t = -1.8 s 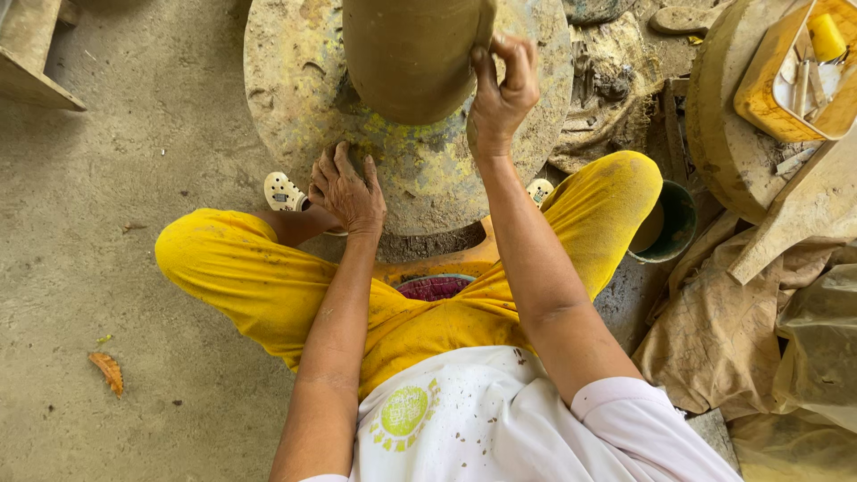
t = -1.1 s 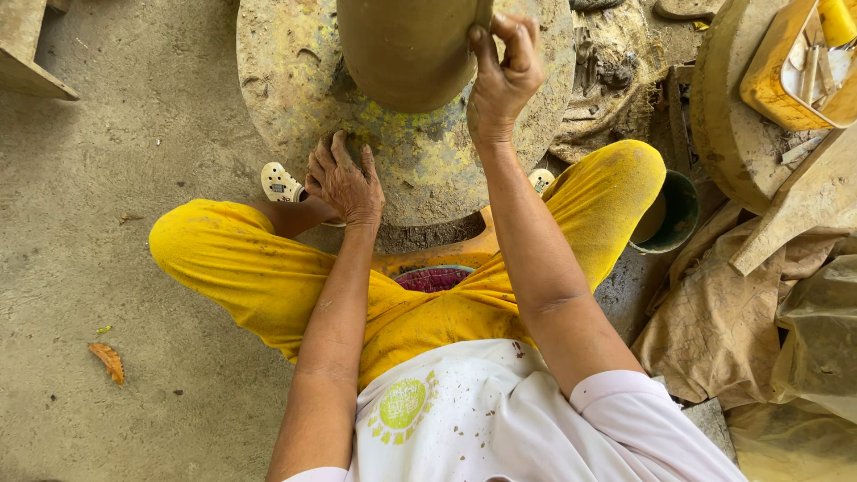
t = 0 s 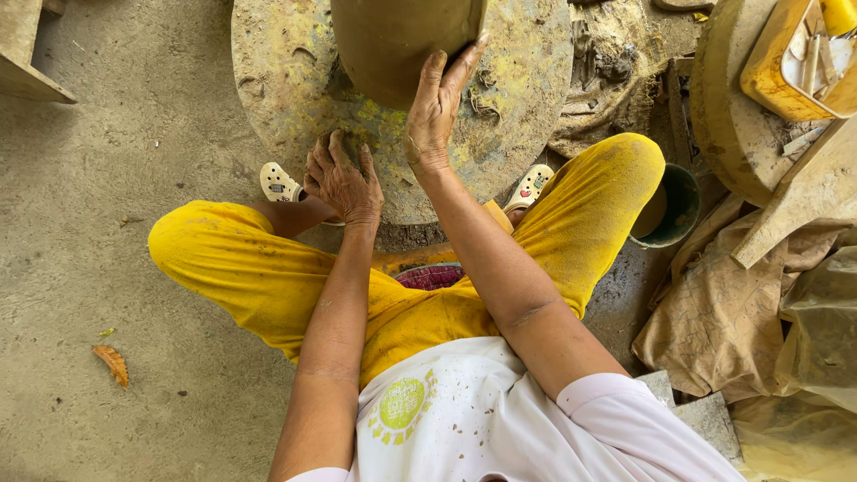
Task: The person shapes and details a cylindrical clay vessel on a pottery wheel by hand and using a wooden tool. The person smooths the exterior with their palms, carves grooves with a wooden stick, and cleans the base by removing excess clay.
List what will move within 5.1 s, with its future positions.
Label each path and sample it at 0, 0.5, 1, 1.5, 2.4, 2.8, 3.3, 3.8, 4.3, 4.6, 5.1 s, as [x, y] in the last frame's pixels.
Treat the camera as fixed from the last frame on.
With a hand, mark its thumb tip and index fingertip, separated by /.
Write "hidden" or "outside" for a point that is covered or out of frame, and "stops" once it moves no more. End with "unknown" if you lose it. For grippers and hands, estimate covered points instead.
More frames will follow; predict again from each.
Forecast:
round pottery wheel: [402, 67] [402, 67] [402, 67] [402, 67] [402, 67] [402, 67] [402, 70] [422, 75] [420, 74] [431, 60] [416, 60]
cylindrical clay vessel: [400, 46] [400, 46] [400, 46] [400, 46] [400, 46] [400, 46] [390, 50] [435, 61] [420, 32] [423, 13] [401, 31]
left hand: [365, 146]/[335, 131] [366, 147]/[337, 133] [365, 149]/[337, 135] [363, 148]/[335, 134] [365, 145]/[336, 130] [369, 147]/[330, 133] [399, 161]/[364, 140] [350, 151]/[305, 133] [379, 165]/[324, 141] [404, 161]/[361, 147] [457, 188]/[426, 163]
right hand: [440, 61]/[485, 38] [432, 55]/[488, 24] [484, 14]/[486, 15] [484, 9]/[486, 13] [458, 87]/[504, 42] [468, 69]/[500, 21] [431, 48]/outside [733, 123]/[760, 113] [614, 194]/[628, 176] [609, 205]/[618, 195] [676, 175]/[680, 173]

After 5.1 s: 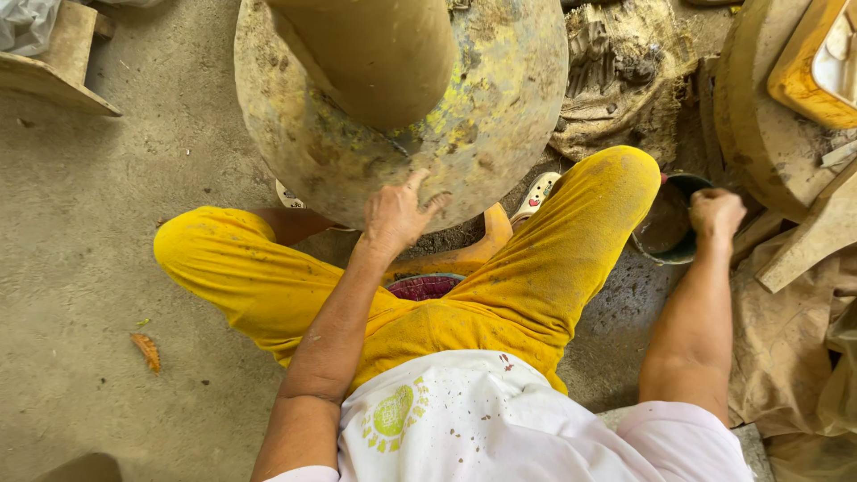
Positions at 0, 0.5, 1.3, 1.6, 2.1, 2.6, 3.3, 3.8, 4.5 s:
round pottery wheel: [400, 78] [388, 87] [385, 80] stops
cylindrical clay vessel: [368, 54] [365, 65] [365, 63] [358, 70] [357, 59] stops
left hand: [453, 201]/[426, 175] [447, 222]/[439, 195] [358, 144]/[319, 124] [384, 155]/[351, 137] [396, 162]/[364, 142] stops
right hand: [698, 192]/[703, 189] [509, 78]/[501, 71] [432, 9]/[436, 4] [447, 25]/[445, 24] [450, 47]/[454, 38] outside [416, 53]/[463, 2] [433, 83]/[474, 48] outside

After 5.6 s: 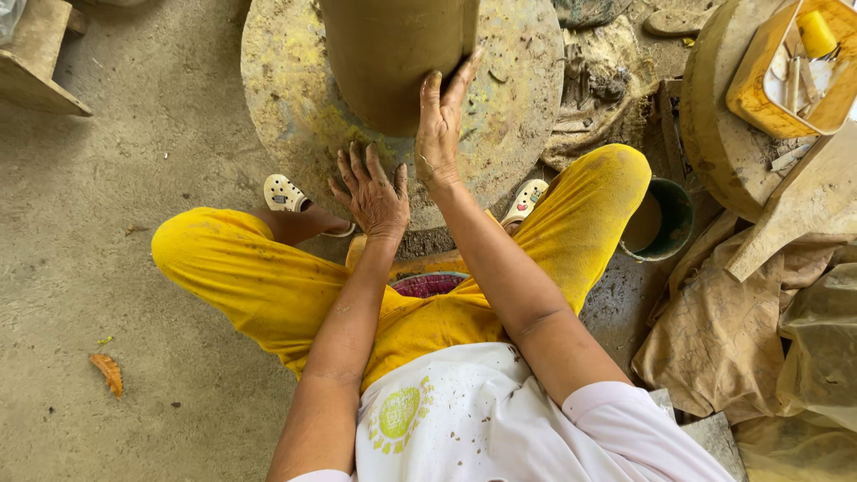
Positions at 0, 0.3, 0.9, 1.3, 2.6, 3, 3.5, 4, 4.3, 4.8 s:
right hand: [438, 77]/[479, 53] [452, 72]/[485, 52] [428, 51]/[479, 1] outside [472, 44]/[476, 49] [470, 81]/[495, 43] [455, 42]/outside [439, 62]/outside [467, 74]/[490, 45] [472, 67]/[485, 45]

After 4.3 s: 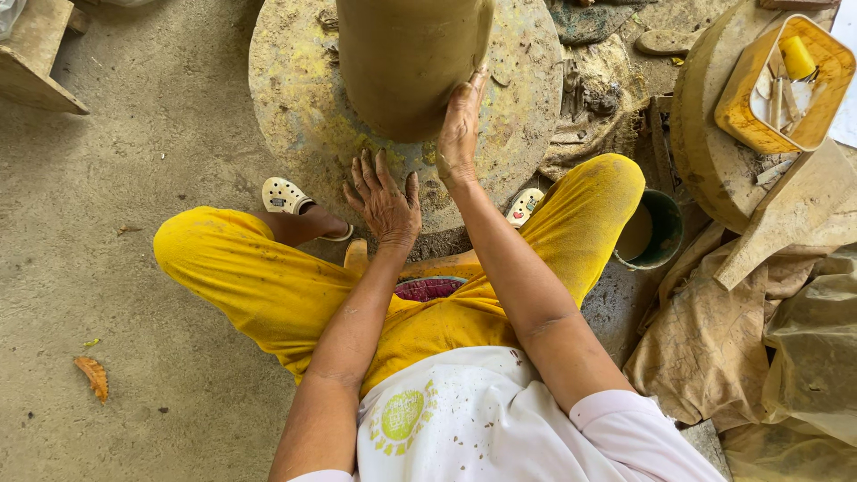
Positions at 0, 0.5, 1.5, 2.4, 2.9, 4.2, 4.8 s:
cylindrical clay vessel: [408, 62] [407, 63] [413, 71] [416, 69] [417, 74] [441, 91] [441, 91]
left hand: [413, 173]/[378, 151] [390, 174]/[355, 151] [446, 221]/[409, 169] [446, 217]/[428, 188] [383, 184]/[339, 158] [416, 185]/[369, 168] [396, 196]/[356, 188]
right hand: [467, 87]/[489, 60] [472, 79]/[484, 60] [492, 75]/[501, 26] [424, 82]/[509, 28] [450, 114]/[494, 68] [602, 143]/[601, 134] [560, 77]/[574, 73]

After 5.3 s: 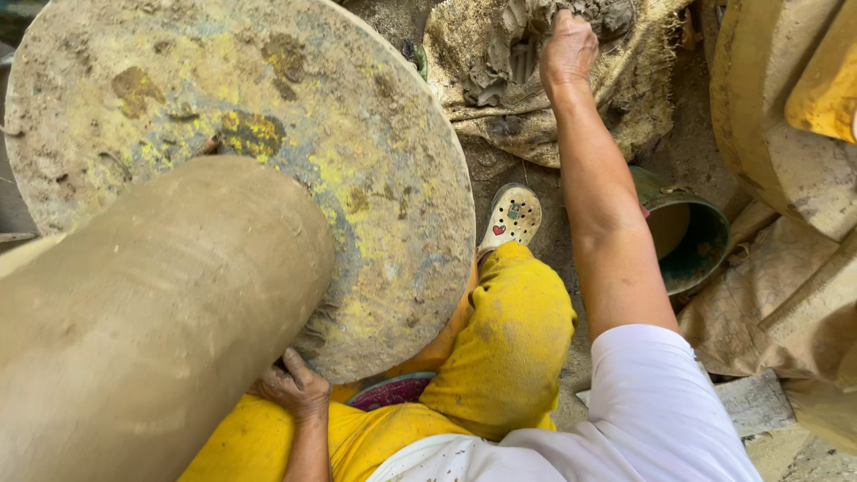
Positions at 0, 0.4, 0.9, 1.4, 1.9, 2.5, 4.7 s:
small lump of clay: [562, 13] [651, 175] [314, 460] outside [270, 354] [282, 345] [283, 345]
left hand: [289, 348]/[268, 338] [305, 345]/[260, 333] [340, 474]/outside outside [284, 345]/[250, 340] [289, 334]/[258, 330] [288, 332]/[260, 329]
right hand: [568, 31]/[553, 34] [654, 173]/[673, 166] [331, 444]/[320, 437] [341, 461]/[334, 456] [288, 415]/[278, 430] [234, 391]/[236, 411] [248, 323]/[271, 299]

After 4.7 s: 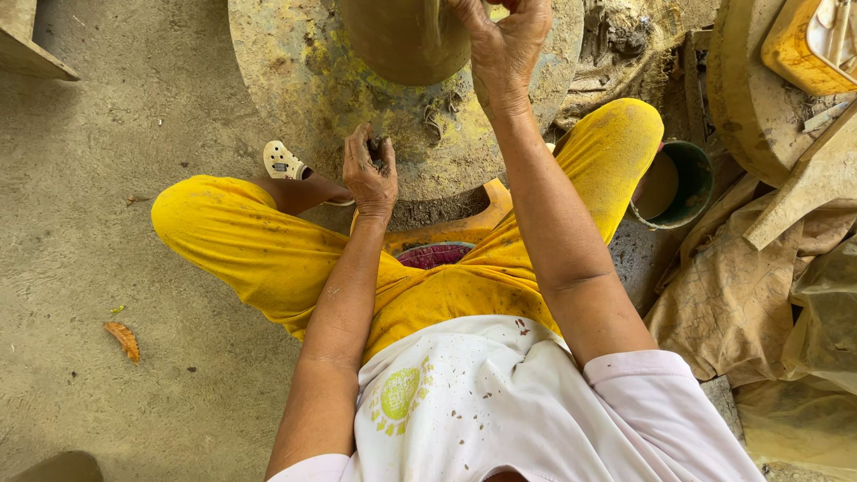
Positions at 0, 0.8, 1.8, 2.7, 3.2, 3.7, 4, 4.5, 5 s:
small lump of clay: [376, 151] [403, 167] [372, 146] [375, 143] [376, 145] stops
left hand: [386, 139]/[368, 124] [417, 165]/[411, 152] [383, 138]/[369, 129] [384, 136]/[370, 125] [386, 137]/[372, 127] stops
right hand: outside [426, 174]/[423, 158] [481, 31]/[471, 22] [471, 59]/[446, 22] [450, 12]/outside outside [482, 29]/[479, 2] [474, 70]/[457, 32] [476, 50]/outside

